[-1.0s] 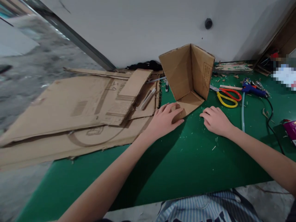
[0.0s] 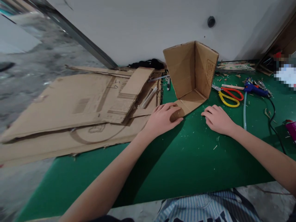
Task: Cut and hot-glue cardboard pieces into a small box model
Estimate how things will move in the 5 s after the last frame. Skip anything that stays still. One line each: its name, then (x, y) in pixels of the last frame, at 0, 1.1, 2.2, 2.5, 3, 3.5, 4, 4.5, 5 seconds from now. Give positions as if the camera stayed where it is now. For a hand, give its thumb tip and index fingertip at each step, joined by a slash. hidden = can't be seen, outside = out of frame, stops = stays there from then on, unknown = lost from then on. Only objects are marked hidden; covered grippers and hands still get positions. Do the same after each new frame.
flat cardboard panel: (193, 101) (194, 101) (193, 101) (193, 101) (193, 100) (191, 90) (187, 72) (192, 50) (190, 58)
red and yellow scissors: (225, 93) (225, 94) (227, 117) (228, 129) (224, 131) (221, 132) (217, 131) (209, 117) (207, 116)
left hand: (182, 118)/(180, 109) (182, 119)/(180, 109) (181, 119)/(180, 110) (181, 120)/(180, 110) (180, 119)/(180, 109) (177, 117)/(176, 104) (171, 114)/(169, 97) (167, 106)/(166, 84) (170, 106)/(169, 89)
right hand: (206, 117)/(202, 116) (227, 100)/(228, 91) unknown

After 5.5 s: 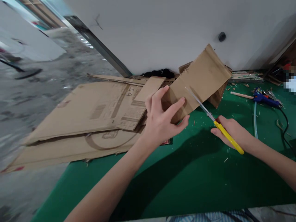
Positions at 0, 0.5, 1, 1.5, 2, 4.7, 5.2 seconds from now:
flat cardboard panel: (206, 74) (210, 78) (210, 81) (214, 84) (215, 87) (185, 81) (193, 86)
red and yellow scissors: (216, 124) (217, 124) (216, 125) (215, 125) (217, 126) (231, 120) (231, 121)
left hand: (183, 116)/(184, 101) (186, 121)/(187, 105) (187, 122)/(189, 108) (189, 124)/(193, 112) (190, 127)/(194, 115) (193, 95)/(178, 83) (208, 108)/(189, 86)
right hand: (208, 129)/(219, 129) (208, 132)/(217, 131) (207, 134)/(218, 131) (210, 129)/(217, 128) (211, 129)/(219, 132) (223, 128)/(222, 122) (224, 127)/(222, 120)

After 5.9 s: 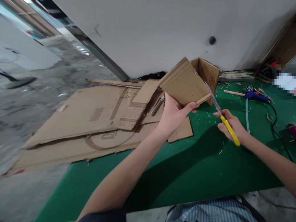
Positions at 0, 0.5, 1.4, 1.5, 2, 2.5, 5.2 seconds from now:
flat cardboard panel: (185, 84) (185, 84) (188, 86) (187, 88) (192, 89) (196, 93) (186, 116)
red and yellow scissors: (222, 117) (222, 117) (224, 116) (222, 116) (224, 116) (225, 116) (231, 109)
left hand: (198, 103)/(182, 89) (198, 103)/(183, 88) (200, 106)/(185, 92) (200, 106)/(185, 93) (203, 109)/(188, 95) (205, 111)/(192, 97) (182, 107)/(192, 101)
right hand: (215, 123)/(218, 117) (215, 123)/(218, 119) (215, 120)/(220, 122) (213, 120)/(220, 121) (217, 118)/(222, 121) (218, 119)/(223, 122) (225, 112)/(225, 116)

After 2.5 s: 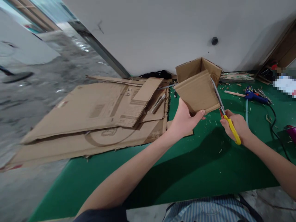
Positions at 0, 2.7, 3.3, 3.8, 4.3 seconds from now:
flat cardboard panel: (198, 93) (187, 114) (182, 115) (190, 117) (190, 118)
red and yellow scissors: (225, 115) (231, 109) (235, 106) stops
left hand: (207, 110)/(194, 96) (184, 105)/(193, 100) (175, 95)/(197, 97) (197, 122)/(195, 108) (193, 107)/(194, 105)
right hand: (219, 118)/(223, 122) (225, 112)/(225, 116) (233, 104)/(229, 115) stops

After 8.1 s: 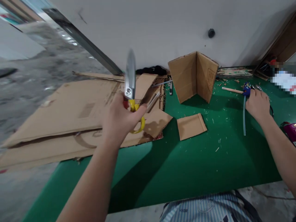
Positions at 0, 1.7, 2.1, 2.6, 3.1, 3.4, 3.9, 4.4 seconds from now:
folded L-shaped cardboard: (194, 76) (184, 66) (192, 86) stops
red and yellow scissors: (131, 101) (143, 112) stops
blue hot glue gun: (249, 91) (254, 92) (218, 118) (221, 110) (220, 110) (219, 110) (220, 110) (214, 114)
left hand: (145, 104)/(135, 96) (175, 80)/(176, 79) (185, 93)/(187, 91) stops
right hand: (248, 99)/(249, 91) (242, 97)/(246, 92) (211, 122)/(216, 120) (213, 114)/(222, 115) (212, 114)/(221, 115) (213, 115)/(220, 115) (212, 115)/(221, 115) (208, 119)/(219, 117)

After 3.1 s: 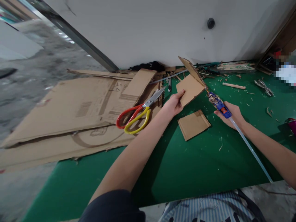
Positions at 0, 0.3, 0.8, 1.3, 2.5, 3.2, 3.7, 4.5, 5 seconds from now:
blue hot glue gun: (221, 107) (220, 107) (221, 106) (215, 111) (212, 115) (207, 122) (206, 122) (207, 121) (213, 114)
right hand: (212, 111)/(222, 112) (213, 112)/(221, 112) (213, 112)/(222, 112) (208, 116)/(220, 114) (212, 120)/(215, 116) (209, 123)/(211, 121) (210, 124)/(212, 122) (211, 124)/(213, 121) (214, 119)/(212, 113)

